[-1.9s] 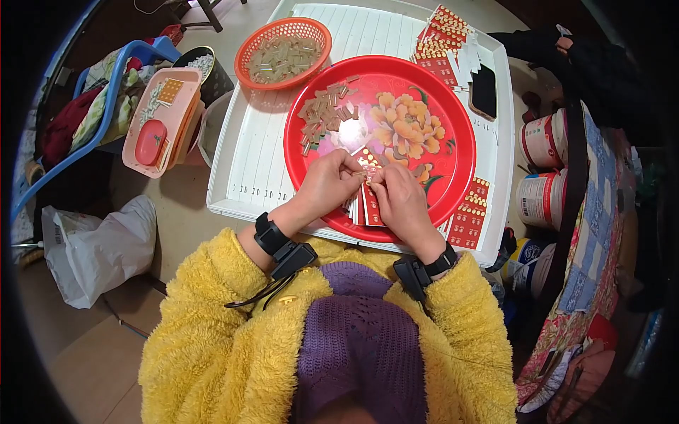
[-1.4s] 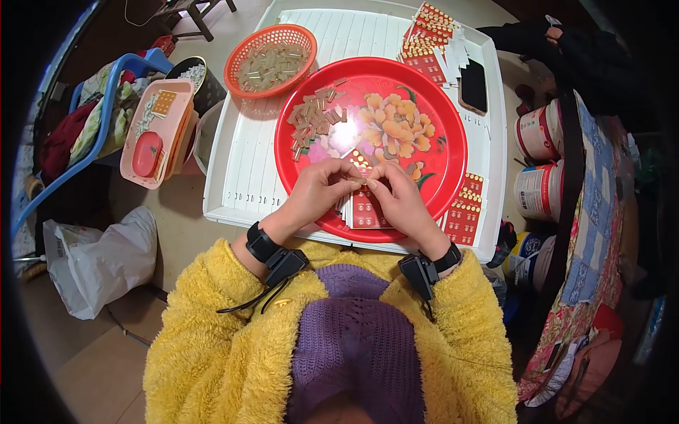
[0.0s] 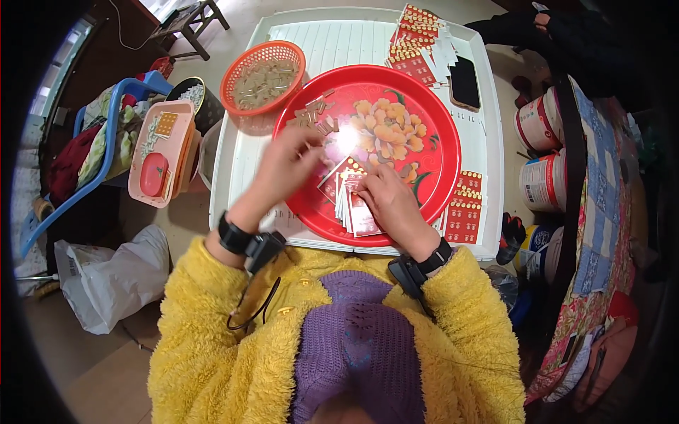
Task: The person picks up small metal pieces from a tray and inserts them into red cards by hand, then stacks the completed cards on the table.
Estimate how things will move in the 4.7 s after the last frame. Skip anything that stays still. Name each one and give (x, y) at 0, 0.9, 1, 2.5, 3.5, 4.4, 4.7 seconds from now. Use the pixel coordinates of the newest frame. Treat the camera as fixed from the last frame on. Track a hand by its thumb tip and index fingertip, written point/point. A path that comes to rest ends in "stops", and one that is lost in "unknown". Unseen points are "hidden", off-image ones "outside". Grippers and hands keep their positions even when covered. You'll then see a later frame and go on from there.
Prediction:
red sticker card: (364, 210) (454, 219) (453, 219) (467, 211) stops
left hand: (320, 154)/(318, 137) (354, 200)/(350, 187) (354, 200)/(348, 186) (357, 199)/(354, 185) (360, 197)/(354, 191) (321, 168)/(313, 166) (301, 153)/(294, 152)
right hand: (364, 191)/(366, 184) (470, 181)/(477, 167) (463, 181)/(471, 167) (382, 195)/(376, 183) (379, 197)/(379, 190) (386, 188)/(390, 182) (388, 185)/(391, 180)

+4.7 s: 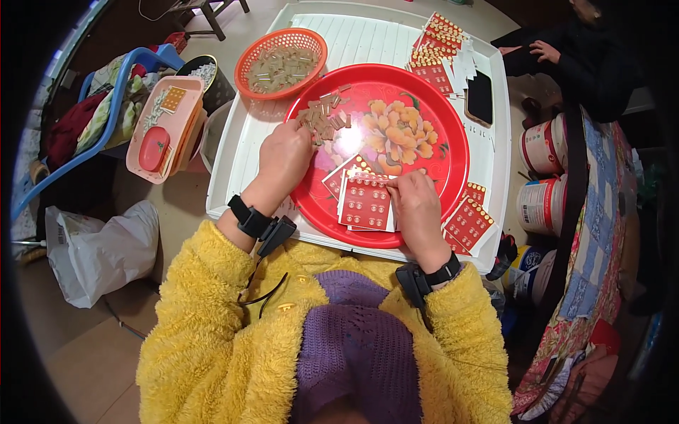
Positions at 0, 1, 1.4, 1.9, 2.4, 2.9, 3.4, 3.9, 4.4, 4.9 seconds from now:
left hand: (308, 144)/(301, 143) (373, 197)/(373, 195) (372, 196)/(373, 194) (373, 196)/(373, 193) (372, 197)/(372, 194) (293, 104)/(291, 97) (332, 182)/(328, 182) (372, 193)/(374, 187) stops
right hand: (392, 188)/(396, 183) (392, 190)/(394, 182) (393, 189)/(398, 184) (392, 189)/(394, 186) (383, 193)/(385, 190) (384, 187)/(388, 181) (385, 187)/(389, 180) (391, 194)/(388, 186) (388, 189)/(389, 183) (380, 197)/(382, 192)

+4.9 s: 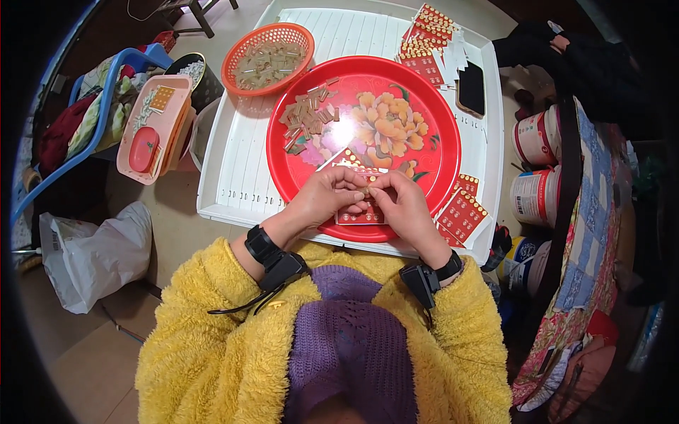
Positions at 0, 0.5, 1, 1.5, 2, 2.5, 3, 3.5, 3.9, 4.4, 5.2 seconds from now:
red sticker card: (362, 206) (362, 206) (362, 206) (357, 199) (354, 199) (359, 205) (354, 200) (352, 199) (353, 198) (357, 204) (349, 199)
small metallic tube: (367, 192) (370, 190) (367, 191) (282, 95) hidden hidden hidden hidden hidden hidden hidden
left hand: (361, 191)/(362, 186) (360, 190)/(362, 185) (361, 190)/(362, 186) (282, 104)/(285, 91) (305, 150)/(302, 145) (355, 188)/(356, 184) (333, 163)/(332, 158) (290, 130)/(287, 126) (320, 170)/(316, 171) (343, 185)/(353, 184) (323, 157)/(333, 157)
right hand: (371, 191)/(373, 186) (377, 184)/(374, 183) (372, 188)/(374, 183) (370, 182)/(373, 174) (372, 186)/(371, 180) (370, 186)/(372, 184) (362, 183)/(367, 176) (362, 180)/(365, 175) (363, 177)/(368, 173) (366, 186)/(369, 184) (356, 181)/(361, 176)

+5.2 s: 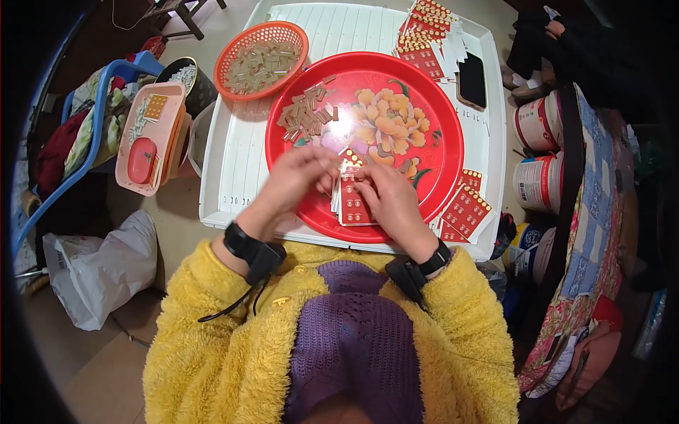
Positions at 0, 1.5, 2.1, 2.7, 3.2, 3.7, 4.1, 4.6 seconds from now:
small metallic tube: hidden (345, 173) (356, 183) (354, 184) hidden hidden hidden hidden
left hand: (326, 159)/(337, 158) (335, 166)/(340, 165) (344, 181)/(355, 178) (344, 180)/(354, 179) (258, 76)/(261, 64) (295, 124)/(291, 123) (334, 174)/(332, 168) (337, 182)/(335, 173)

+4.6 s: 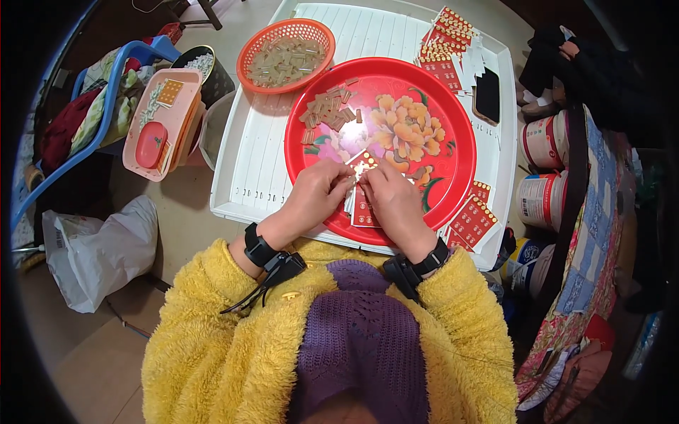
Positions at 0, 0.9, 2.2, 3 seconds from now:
red sticker card: (365, 206) (366, 206) (366, 206) (410, 195)
left hand: (350, 183)/(349, 174) (354, 191)/(352, 182) (355, 190)/(357, 182) (350, 170)/(350, 152)
right hand: (365, 183)/(370, 178) (373, 178)/(380, 175) (372, 185)/(376, 175) (427, 176)/(428, 169)

